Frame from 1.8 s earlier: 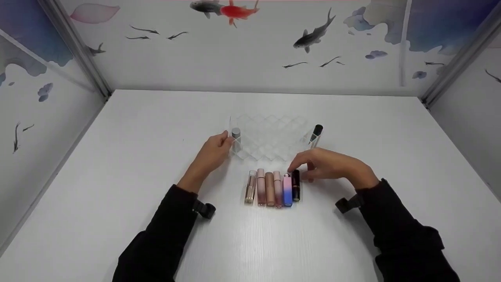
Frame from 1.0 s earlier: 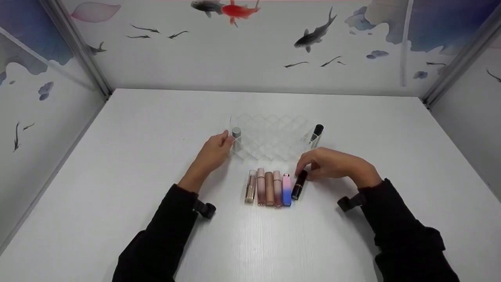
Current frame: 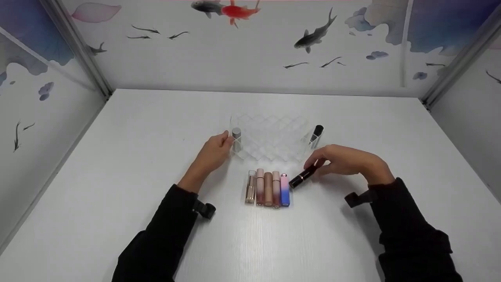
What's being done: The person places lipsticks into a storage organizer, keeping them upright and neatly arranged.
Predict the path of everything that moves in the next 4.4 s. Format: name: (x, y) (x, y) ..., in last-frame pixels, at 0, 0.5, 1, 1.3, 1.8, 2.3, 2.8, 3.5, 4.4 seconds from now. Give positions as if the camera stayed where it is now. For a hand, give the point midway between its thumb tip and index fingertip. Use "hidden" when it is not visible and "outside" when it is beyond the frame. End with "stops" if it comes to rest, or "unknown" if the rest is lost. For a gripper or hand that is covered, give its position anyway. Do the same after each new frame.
black lipstick with gold band: (302, 176) (295, 157) (293, 138) (291, 138) (290, 139) (287, 139) (283, 142) (279, 147) (277, 145)
left hand: (236, 136) (235, 135) (235, 135) (235, 135) (236, 131) (254, 129) (270, 144) (271, 151) (268, 150)
right hand: (314, 174) (307, 158) (306, 142) (304, 143) (303, 143) (299, 143) (296, 147) stops

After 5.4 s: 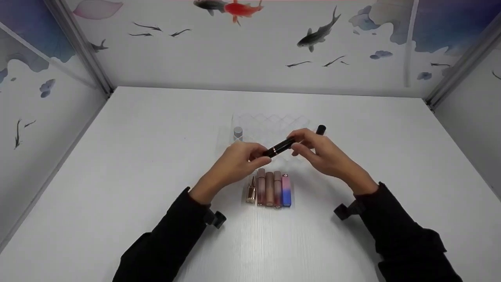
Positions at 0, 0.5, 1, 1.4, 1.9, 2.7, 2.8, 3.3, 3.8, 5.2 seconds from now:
black lipstick with gold band: (279, 147) (283, 152) (286, 155) (287, 157) (287, 156) (295, 147) (298, 144) (309, 128) (320, 123) (314, 134)
left hand: (274, 161) (282, 169) (288, 175) (291, 175) (291, 173) (265, 137) (256, 129) (232, 127) (235, 131) (235, 133)
right hand: (294, 145) (294, 146) (292, 148) (290, 149) (291, 148) (300, 137) (303, 135) (317, 123) (326, 117) (317, 129)

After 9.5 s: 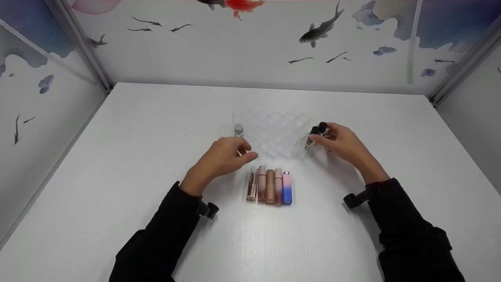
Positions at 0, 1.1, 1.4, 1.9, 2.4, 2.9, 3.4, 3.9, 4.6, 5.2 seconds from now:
gold lipstick with clear cap: (251, 184) (248, 187) (248, 185) (250, 182) (254, 171) (263, 153) (261, 137) (263, 138) (270, 143) (272, 146)
left hand: (258, 155) (251, 175) (249, 172) (249, 169) (253, 162) (263, 144) (258, 130) (260, 130) (268, 134) (272, 137)
right hand: (322, 131) (322, 131) (322, 131) (322, 131) (321, 132) (321, 131) (321, 130) (323, 118) (286, 150) (280, 162)

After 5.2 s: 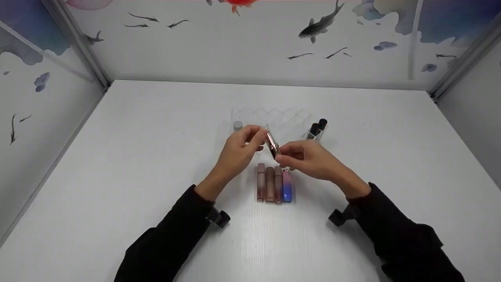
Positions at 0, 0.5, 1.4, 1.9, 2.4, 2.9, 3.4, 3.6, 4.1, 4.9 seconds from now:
gold lipstick with clear cap: (272, 143) (270, 147) (271, 151) (271, 150) (269, 148) (269, 145) (267, 144) (266, 142) (255, 124) (247, 111)
left hand: (271, 134) (274, 137) (276, 139) (275, 138) (273, 136) (273, 134) (271, 134) (270, 132) (259, 116) (252, 105)
right hand: (280, 160) (277, 168) (274, 172) (275, 169) (306, 127) (317, 127) (316, 130) stops

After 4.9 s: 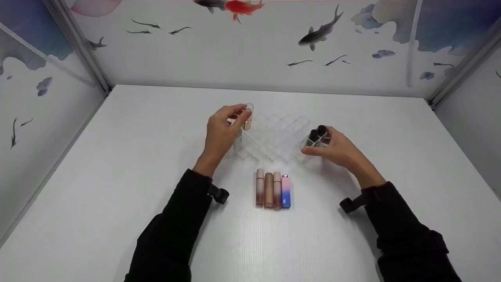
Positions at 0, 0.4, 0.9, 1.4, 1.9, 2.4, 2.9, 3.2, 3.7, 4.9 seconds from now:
gold lipstick with clear cap: (247, 118) (245, 125) (247, 131) stops
left hand: (252, 111) (250, 120) (250, 128) (249, 128) (249, 129) (249, 129) (242, 131) (238, 132) stops

